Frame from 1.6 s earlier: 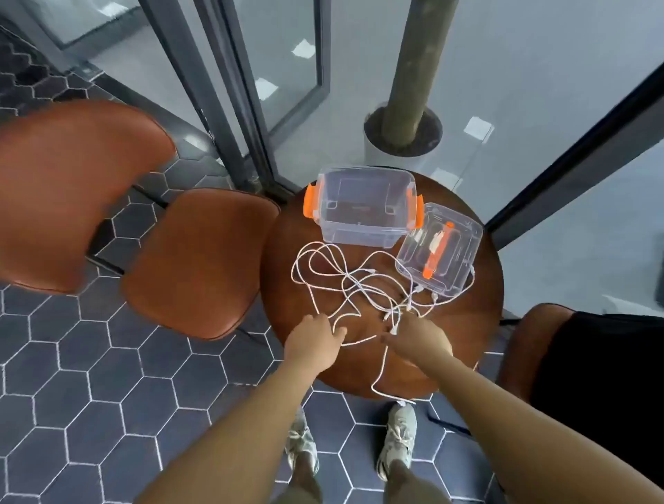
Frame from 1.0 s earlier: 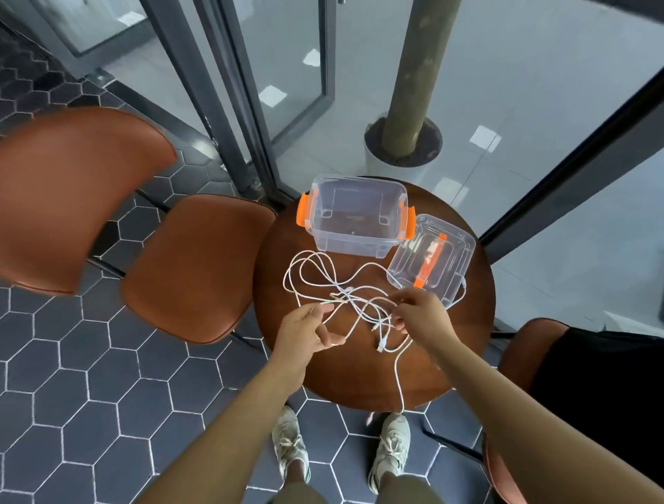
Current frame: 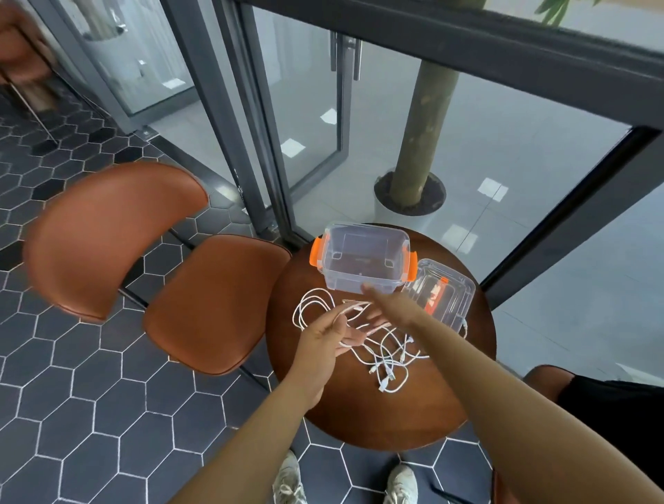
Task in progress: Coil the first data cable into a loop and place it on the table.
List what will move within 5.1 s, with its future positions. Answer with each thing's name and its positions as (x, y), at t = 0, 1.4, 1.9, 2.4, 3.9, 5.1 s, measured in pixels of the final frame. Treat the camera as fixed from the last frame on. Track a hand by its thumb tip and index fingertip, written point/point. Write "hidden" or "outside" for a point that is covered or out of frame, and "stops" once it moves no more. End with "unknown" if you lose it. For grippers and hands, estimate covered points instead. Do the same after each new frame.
white data cable: (358, 327) (335, 330) (326, 316) (322, 301) (318, 309) (313, 300)
left hand: (342, 316)/(358, 305) (315, 279)/(337, 291) (326, 296)/(344, 310) (312, 281)/(329, 283) (311, 289)/(333, 290) (298, 271)/(315, 281)
right hand: (361, 287)/(361, 307) (372, 326)/(380, 337) (342, 273)/(346, 281) (330, 302)/(334, 306) (326, 300)/(319, 295) (368, 317)/(376, 333)

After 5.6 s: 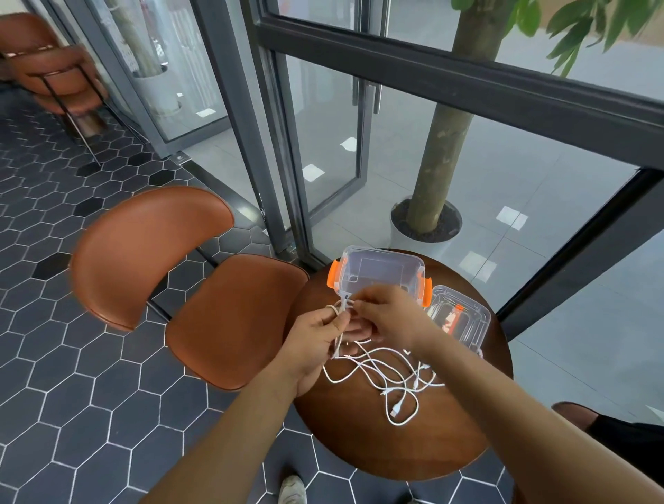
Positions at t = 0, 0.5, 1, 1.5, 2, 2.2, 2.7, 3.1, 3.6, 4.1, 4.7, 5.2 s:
white data cable: (339, 326) (329, 320) (328, 311) (336, 324) (335, 328) (334, 330) (338, 314) (344, 321) (354, 339) (358, 349) (368, 349) (366, 355)
left hand: (346, 315)/(361, 317) (324, 302)/(339, 300) (312, 289)/(322, 293) (341, 309)/(357, 321) (336, 309)/(357, 315) (331, 307)/(351, 310) (322, 297)/(333, 303) (328, 302)/(340, 310) (342, 326)/(352, 338) (344, 339)/(353, 347) (355, 340)/(363, 347) (354, 342)/(360, 353)
right hand: (355, 301)/(351, 309) (345, 330)/(333, 318) (356, 342)/(359, 353) (368, 297)/(377, 313) (348, 324)/(342, 313) (344, 335)/(332, 320) (358, 341)/(353, 343) (366, 325)/(356, 324) (369, 344)/(371, 336) (381, 354)/(382, 348) (376, 370)/(372, 358) (387, 333)/(374, 334)

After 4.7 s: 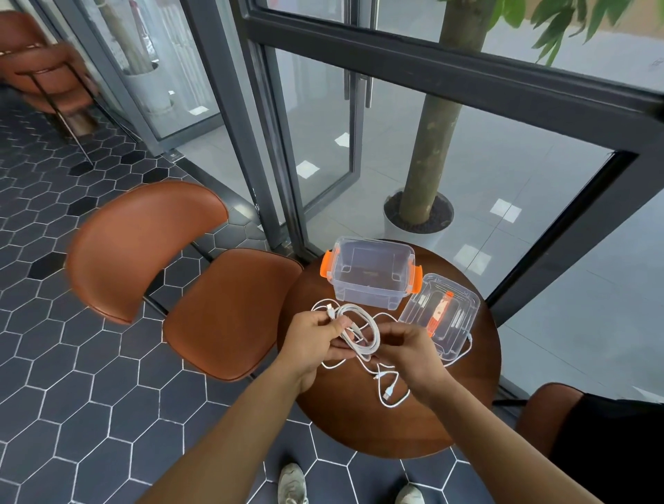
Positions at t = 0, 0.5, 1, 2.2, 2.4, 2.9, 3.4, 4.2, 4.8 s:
white data cable: (357, 329) (354, 335) (351, 342) (366, 307) (365, 313) (358, 329) (360, 328) (350, 335) (315, 338)
left hand: (344, 321)/(352, 328) (344, 324)/(349, 333) (343, 329)/(345, 340) (345, 299)/(345, 314) (353, 305)/(355, 315) (340, 315)/(336, 329) (338, 327)/(352, 290) (335, 330)/(343, 321) (305, 340)/(303, 329)
right hand: (365, 349)/(361, 338) (374, 313)/(362, 315) (359, 342)/(349, 320) (398, 300)/(393, 302) (379, 313)/(375, 312) (362, 330)/(358, 321) (364, 318)/(374, 315) (359, 329)/(360, 320) (332, 324)/(329, 324)

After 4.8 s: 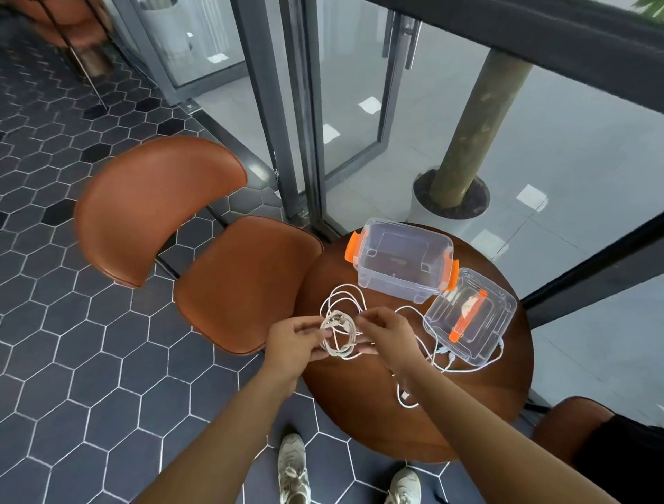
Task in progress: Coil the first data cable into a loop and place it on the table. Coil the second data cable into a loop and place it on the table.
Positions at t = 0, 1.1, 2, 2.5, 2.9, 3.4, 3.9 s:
white data cable: (339, 335) (318, 308) (328, 293) (327, 289) (329, 294) stops
left hand: (329, 337)/(328, 324) (310, 312)/(310, 305) (317, 297)/(323, 292) (346, 307)/(345, 292) (372, 327)/(374, 313) (380, 372)/(382, 371) (386, 333)/(392, 341)
right hand: (361, 323)/(357, 323) (399, 376)/(392, 366) (398, 366)/(397, 361) (397, 353)/(392, 348) (417, 366)/(412, 357) (438, 386)/(430, 376) (421, 372)/(425, 361)

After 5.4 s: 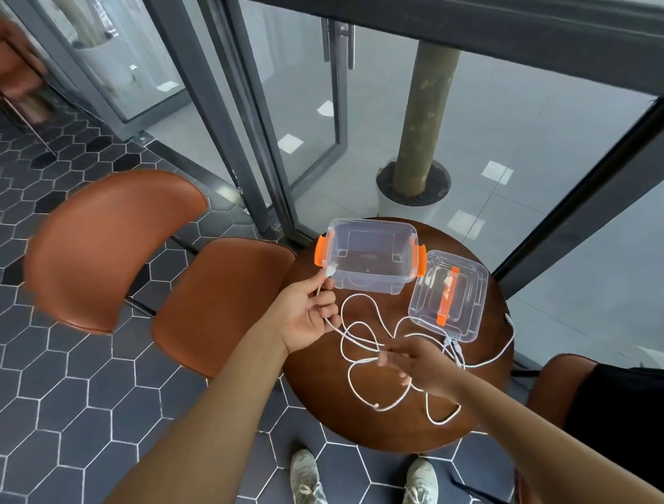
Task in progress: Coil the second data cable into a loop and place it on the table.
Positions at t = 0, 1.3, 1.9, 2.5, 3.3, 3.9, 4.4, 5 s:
white data cable: (358, 341) (330, 312) (337, 320) (329, 314) (302, 306) (310, 328) (316, 328) (292, 304)
left hand: (327, 274)/(336, 287) (307, 284)/(326, 280) (334, 318)/(348, 332) (319, 307)/(337, 301) (262, 277)/(280, 287) (297, 305)/(327, 323) (304, 314)/(331, 316) (259, 290)/(279, 289)
right hand: (378, 353)/(381, 368) (348, 345)/(344, 353) (351, 289)/(360, 302) (328, 308)/(333, 310) (346, 344)/(352, 354) (330, 292)/(342, 299) (305, 300)/(308, 304) (326, 345)/(322, 343)

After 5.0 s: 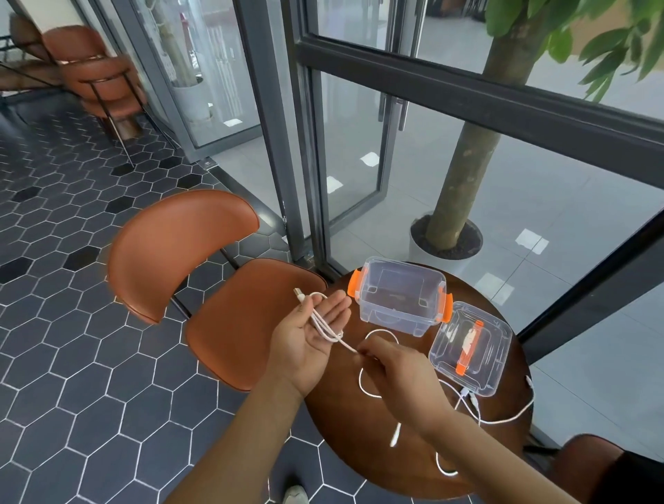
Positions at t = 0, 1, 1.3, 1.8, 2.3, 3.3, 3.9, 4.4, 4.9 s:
white data cable: (326, 323) (347, 353) (347, 341) (359, 322) (371, 330) (392, 334) (393, 322) (399, 354) (393, 351)
left hand: (310, 300)/(328, 301) (353, 324)/(372, 334) (342, 305)/(368, 314) (351, 310)/(362, 310) (358, 325)/(364, 324) (379, 331)/(386, 335) (380, 323)/(391, 324) (385, 348)/(389, 353) (380, 344)/(383, 350)
right hand: (362, 353)/(356, 353) (371, 308)/(374, 327) (354, 339)/(352, 337) (376, 347)/(370, 364) (396, 337)/(381, 350) (413, 347)/(415, 343) (439, 343)/(435, 346) (407, 365)/(401, 339) (399, 349)/(402, 315)

